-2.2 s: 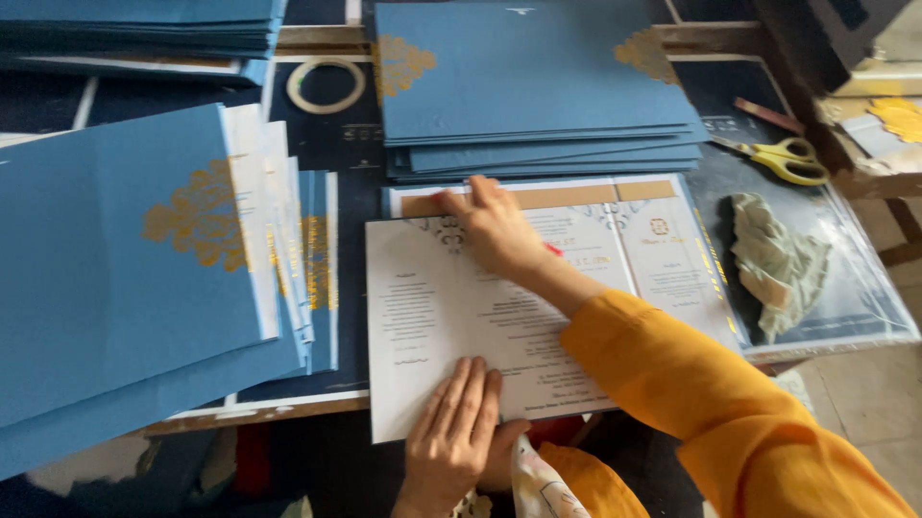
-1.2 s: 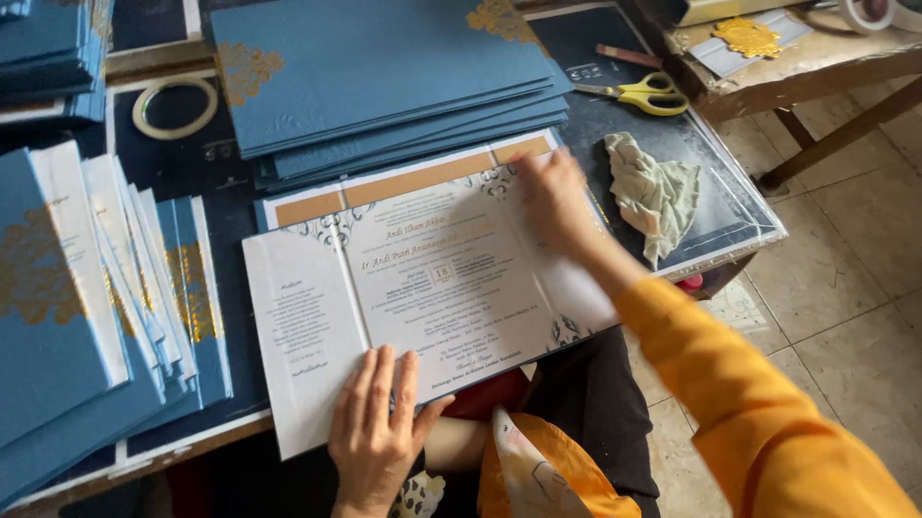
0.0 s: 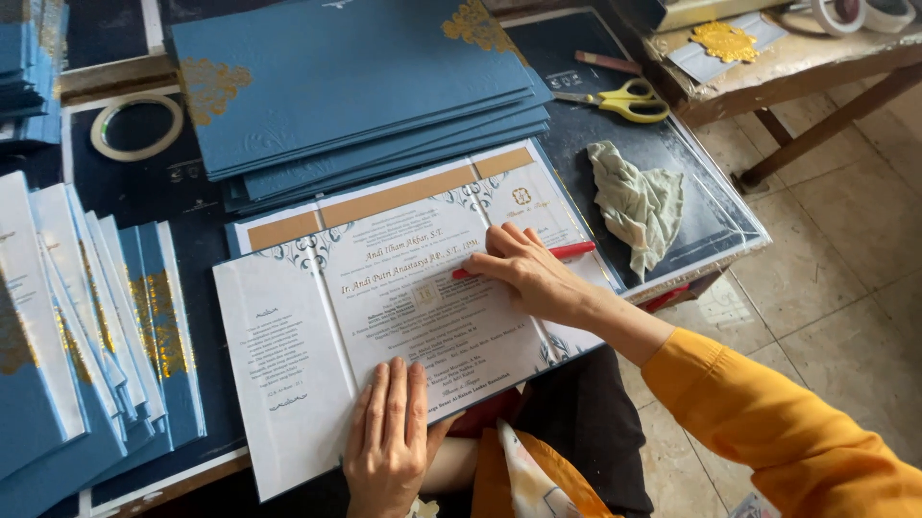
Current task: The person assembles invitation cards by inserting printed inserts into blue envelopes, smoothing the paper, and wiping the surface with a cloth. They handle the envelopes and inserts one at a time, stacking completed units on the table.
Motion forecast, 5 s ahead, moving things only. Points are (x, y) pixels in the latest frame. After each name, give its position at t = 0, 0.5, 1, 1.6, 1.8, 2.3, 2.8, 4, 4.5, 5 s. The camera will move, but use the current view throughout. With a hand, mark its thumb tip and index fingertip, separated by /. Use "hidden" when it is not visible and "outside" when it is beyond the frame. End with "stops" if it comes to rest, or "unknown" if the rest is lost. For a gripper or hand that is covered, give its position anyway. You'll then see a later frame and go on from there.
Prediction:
red pen-like creasing tool: (526, 260) (503, 307) (583, 181) (665, 340) (565, 393) (700, 285) (620, 286) (645, 212) (678, 201) (678, 205)
blue invitation card with printed lining: (418, 317) (417, 317) (411, 317) (414, 288) (413, 289) (422, 281) (423, 278) (429, 276) (277, 302) (8, 348)
left hand: (459, 416)/(416, 364) (463, 410)/(416, 364) (467, 412)/(439, 363) (480, 384)/(454, 338) (475, 382)/(452, 339) (465, 386)/(450, 343) (455, 407)/(391, 327) (446, 394)/(393, 328) unknown
right hand: (484, 272)/(463, 268) (482, 312)/(435, 305) (543, 169)/(538, 173) (639, 316)/(625, 286) (533, 367)/(519, 344) (665, 252)/(656, 239) (584, 271)/(557, 249) (646, 195)/(631, 183) (651, 168)/(652, 162) (649, 176)/(651, 165)

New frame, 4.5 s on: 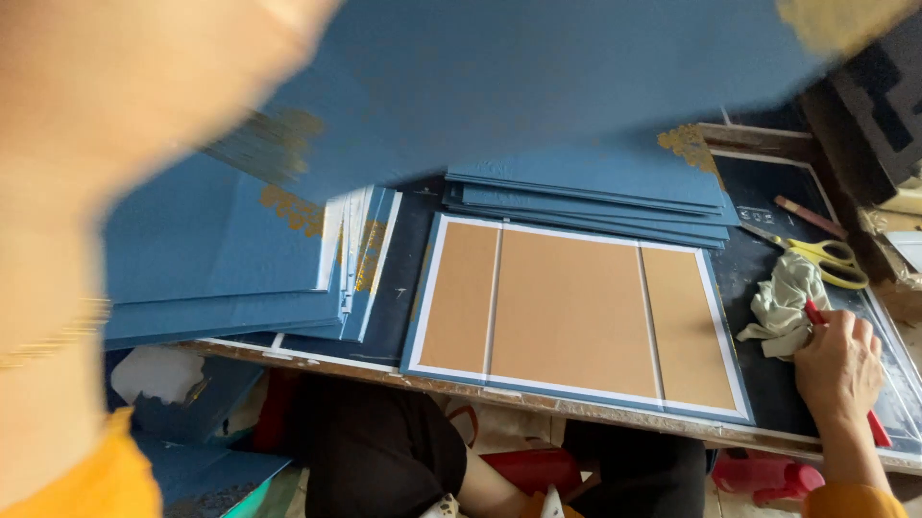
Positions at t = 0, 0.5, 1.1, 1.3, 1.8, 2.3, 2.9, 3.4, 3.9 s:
red pen-like creasing tool: (846, 374) (845, 378) (840, 347) (815, 320) (861, 364) (865, 353) (648, 379) (726, 404) hidden
blue invitation card with printed lining: (449, 278) (308, 224) stops
blue cover with brown cardboard panels: (571, 314) (571, 314) (571, 314) (571, 314) (571, 314) (571, 314) (569, 313) (602, 375) (586, 335)
white printed invitation insert: hidden hidden hidden hidden (606, 118) (590, 123) (507, 121) (546, 230) (741, 335)
right hand: (824, 328)/(828, 324) (820, 335)/(825, 326) (812, 315)/(815, 296) (736, 276)/(767, 267) (809, 315)/(839, 315) (817, 301)/(842, 307) (580, 365)/(608, 374) (685, 383)/(692, 382) (620, 249)/(651, 276)

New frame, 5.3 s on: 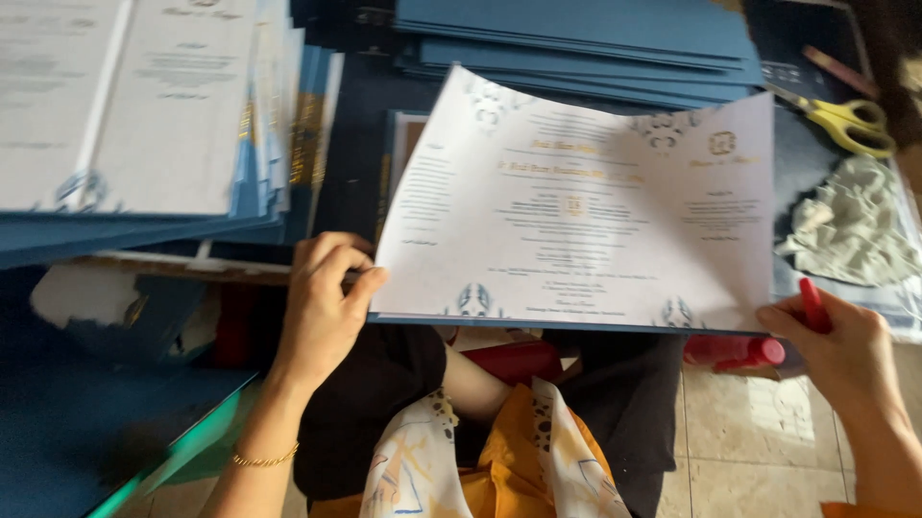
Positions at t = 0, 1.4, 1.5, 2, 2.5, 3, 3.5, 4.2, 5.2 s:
red pen-like creasing tool: (818, 317) (817, 328) (816, 313) (802, 312) (793, 314) (805, 318) (785, 321) (787, 349) (794, 356)
blue cover with brown cardboard panels: (565, 325) (566, 325) (555, 325) (528, 321) (546, 324) (553, 331) hidden hidden hidden
white printed invitation insert: (573, 213) (574, 220) (570, 223) (548, 223) (561, 225) (563, 229) (544, 228) (539, 231) (546, 233)
left hand: (380, 271)/(370, 278) (381, 281)/(380, 236) (380, 281)/(384, 240) (369, 284)/(369, 240) (389, 175)/(400, 140) (394, 134)/(399, 105) (672, 189)/(649, 134) (753, 196)/(729, 138) (627, 300)/(622, 217)
right hand: (765, 319)/(770, 320) (769, 316)/(773, 319) (767, 316)/(775, 317) (758, 314)/(765, 319) (761, 311)/(781, 335) (764, 317)/(765, 325) (764, 308)/(779, 324) (757, 305)/(771, 317) (770, 308)/(786, 334)

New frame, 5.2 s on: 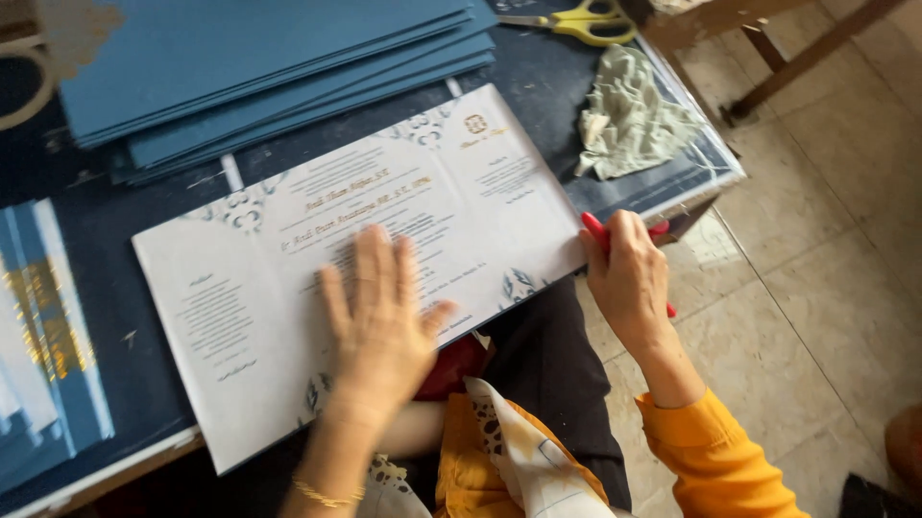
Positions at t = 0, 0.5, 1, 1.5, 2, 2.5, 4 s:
red pen-like creasing tool: (625, 262) (557, 312) (479, 219) (466, 206) (551, 348) (506, 269) (321, 306)
white printed invitation insert: (367, 266) (368, 256) (368, 256) (368, 256) (368, 256) (368, 256) (347, 243)
left hand: (456, 301)/(401, 235) (517, 309)/(463, 236) (506, 309)/(439, 241) (508, 309)/(442, 242) (511, 308)/(444, 240) (509, 305)/(446, 238) (218, 395)/(217, 360)
right hand: (589, 230)/(612, 246) (528, 295)/(527, 281) (434, 173)/(443, 179) (421, 134)/(426, 142) (512, 298)/(511, 291) (466, 229)/(467, 211) (284, 244)/(279, 238)

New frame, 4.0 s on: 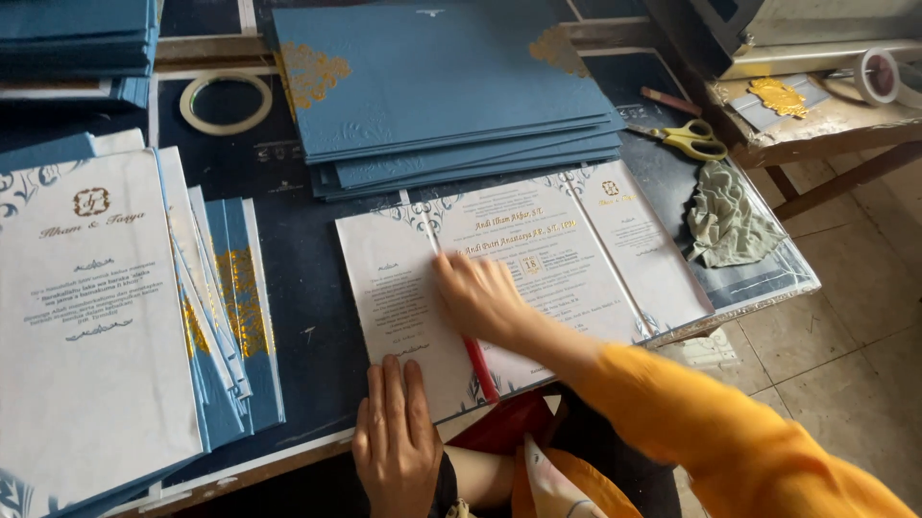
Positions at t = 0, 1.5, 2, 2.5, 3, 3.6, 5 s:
red pen-like creasing tool: (467, 334) (752, 257) (648, 206) (752, 323) (674, 248) (593, 189) (675, 327)
pale green cloth: (730, 219) (733, 235) (635, 212) (715, 311) (641, 234) (571, 197) (422, 324)
left hand: (406, 397)/(411, 364) (577, 326)/(557, 268) (574, 336)/(555, 272) (573, 331)/(551, 270) (570, 350)/(551, 284) (569, 352)/(549, 287) (392, 329)/(402, 277)
right hand: (446, 272)/(442, 267) (717, 242)/(728, 232) (626, 203)/(628, 203) (705, 315)/(716, 319) (637, 235)/(641, 242) (558, 182)/(558, 183) (613, 328)/(590, 285)

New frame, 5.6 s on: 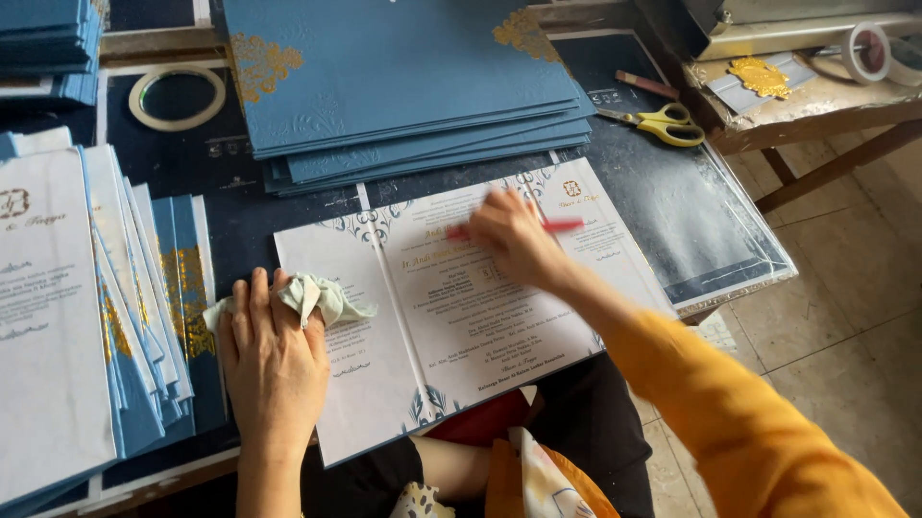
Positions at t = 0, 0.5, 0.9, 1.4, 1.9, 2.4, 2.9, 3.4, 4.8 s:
red pen-like creasing tool: (514, 229) (462, 202) (466, 371) (377, 356) (455, 216) (442, 385) (659, 370) (705, 350) (706, 346)
pale green cloth: (300, 302) (300, 300) (281, 226) (277, 229) (286, 226) (294, 228) (292, 228) (286, 226) (403, 234)
left hand: (309, 313)/(280, 275) (317, 308)/(281, 277) (289, 229)/(267, 211) (272, 232)/(265, 224) (274, 230)/(261, 217) (290, 231)/(275, 218) (283, 227)/(270, 217) (281, 225)/(267, 219) (428, 259)/(420, 212)
right hand: (474, 226)/(480, 245) (417, 211)/(424, 212) (432, 397)/(415, 408) (333, 378)/(322, 396) (416, 209)/(397, 201) (406, 398)/(378, 356) (631, 346)/(612, 304) (684, 326)/(663, 289) (665, 306)/(665, 297)

